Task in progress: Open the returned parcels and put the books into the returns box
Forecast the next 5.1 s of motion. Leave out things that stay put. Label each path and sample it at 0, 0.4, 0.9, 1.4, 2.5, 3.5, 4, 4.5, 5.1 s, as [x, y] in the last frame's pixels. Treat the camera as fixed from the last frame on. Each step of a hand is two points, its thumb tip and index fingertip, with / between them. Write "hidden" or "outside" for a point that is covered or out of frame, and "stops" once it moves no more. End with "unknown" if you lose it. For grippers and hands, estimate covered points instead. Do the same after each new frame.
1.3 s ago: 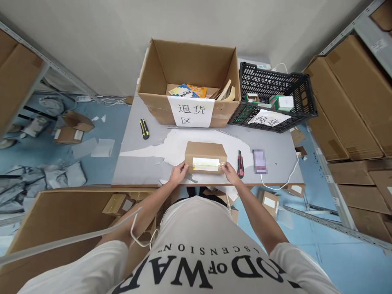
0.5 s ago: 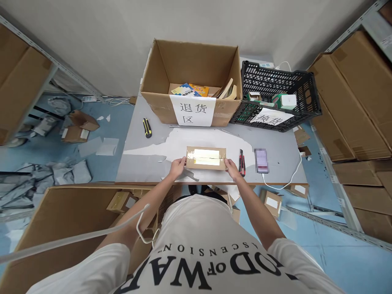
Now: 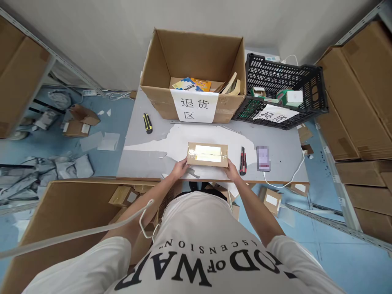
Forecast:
left hand: [191, 166]/[192, 159] [190, 154]/[187, 163] [188, 154]/[190, 158] [193, 171]/[193, 163] [186, 154]/[189, 158] [192, 154]/[191, 161] [189, 160]/[190, 160] unknown
right hand: [221, 168]/[222, 157] [225, 156]/[225, 163] [226, 155]/[222, 160] [220, 171]/[222, 161] unknown

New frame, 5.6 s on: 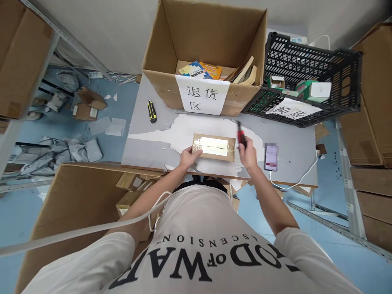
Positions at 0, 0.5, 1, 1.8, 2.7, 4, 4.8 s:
red and black utility knife: [241, 136] [208, 147] [246, 151] [244, 157] [243, 171] [243, 157] [231, 125]
left hand: [202, 151]/[198, 147] [201, 150]/[198, 148] [200, 149]/[197, 149] [212, 160]/[205, 135] [213, 159]/[206, 135] [195, 138]/[194, 137] [201, 163]/[197, 162]
right hand: [241, 146]/[242, 138] [216, 149]/[204, 144] [251, 153]/[237, 148] [245, 161]/[245, 152] [245, 176]/[241, 167] [241, 155]/[242, 156] [228, 125]/[231, 125]

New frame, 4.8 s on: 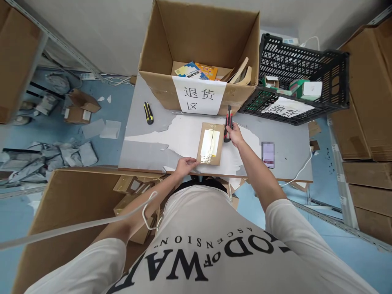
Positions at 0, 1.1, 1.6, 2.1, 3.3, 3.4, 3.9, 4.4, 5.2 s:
red and black utility knife: [228, 124] [239, 155] [237, 141] [236, 156] [239, 167] [238, 172] [246, 163] [237, 154] [238, 163]
right hand: [226, 125]/[228, 124] [238, 154]/[239, 153] [235, 143]/[236, 141] [235, 160]/[238, 150] [239, 173]/[238, 161] [237, 177]/[235, 164] [246, 169]/[250, 162] [236, 164]/[238, 155] [219, 137]/[217, 136]

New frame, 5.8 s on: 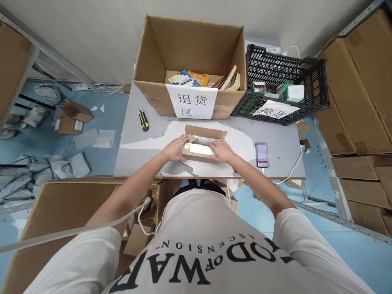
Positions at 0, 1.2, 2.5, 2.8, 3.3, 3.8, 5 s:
small brown cardboard parcel: [203, 146] [204, 147] [205, 151] [205, 151] [200, 154] stops
green and yellow paperback book: hidden hidden hidden hidden [214, 140] [217, 153] [214, 135]
white foam wrapping sleeve: [203, 141] [203, 141] [199, 150] [199, 151] [210, 139] [214, 159] [160, 126]
left hand: [188, 161]/[189, 138] [204, 157]/[196, 155] [200, 164]/[184, 140] [200, 164]/[183, 140] [197, 155]/[179, 137] [211, 148]/[211, 136] [147, 137]/[149, 139]

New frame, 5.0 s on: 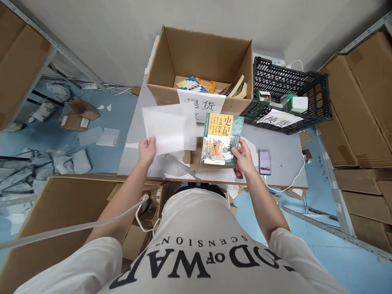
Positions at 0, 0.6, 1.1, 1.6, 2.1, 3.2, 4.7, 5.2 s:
green and yellow paperback book: [221, 140] [220, 147] [219, 149] [210, 142] [216, 144] [217, 135] [229, 80] [225, 86]
white foam wrapping sleeve: [169, 128] [164, 149] [162, 152] [162, 152] [162, 152] [162, 152] [162, 142] [163, 147]
left hand: [155, 138]/[156, 140] [163, 149]/[150, 143] [201, 162]/[204, 160] [203, 166]/[206, 158] [199, 162]/[201, 160] [206, 165]/[208, 160] [171, 155]/[173, 155] [179, 160]/[168, 154]
right hand: [232, 147]/[232, 138] [230, 153]/[231, 145] [238, 138]/[236, 126] [229, 126]/[227, 124] [230, 122]/[224, 118] [219, 114]/[220, 112] [235, 68]/[233, 71] unknown

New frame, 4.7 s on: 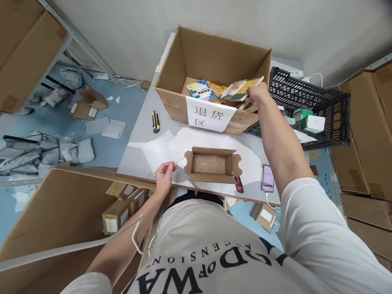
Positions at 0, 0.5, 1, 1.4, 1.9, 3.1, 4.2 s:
small brown cardboard parcel: [212, 165] [212, 165] [211, 165] [212, 157] [213, 151] [205, 155] [205, 155]
red and black utility knife: [238, 184] [238, 184] [238, 184] [238, 184] [238, 184] [231, 166] [208, 154]
green and yellow paperback book: [241, 90] [236, 96] [231, 101] stops
white foam wrapping sleeve: [164, 154] [165, 153] [182, 158] stops

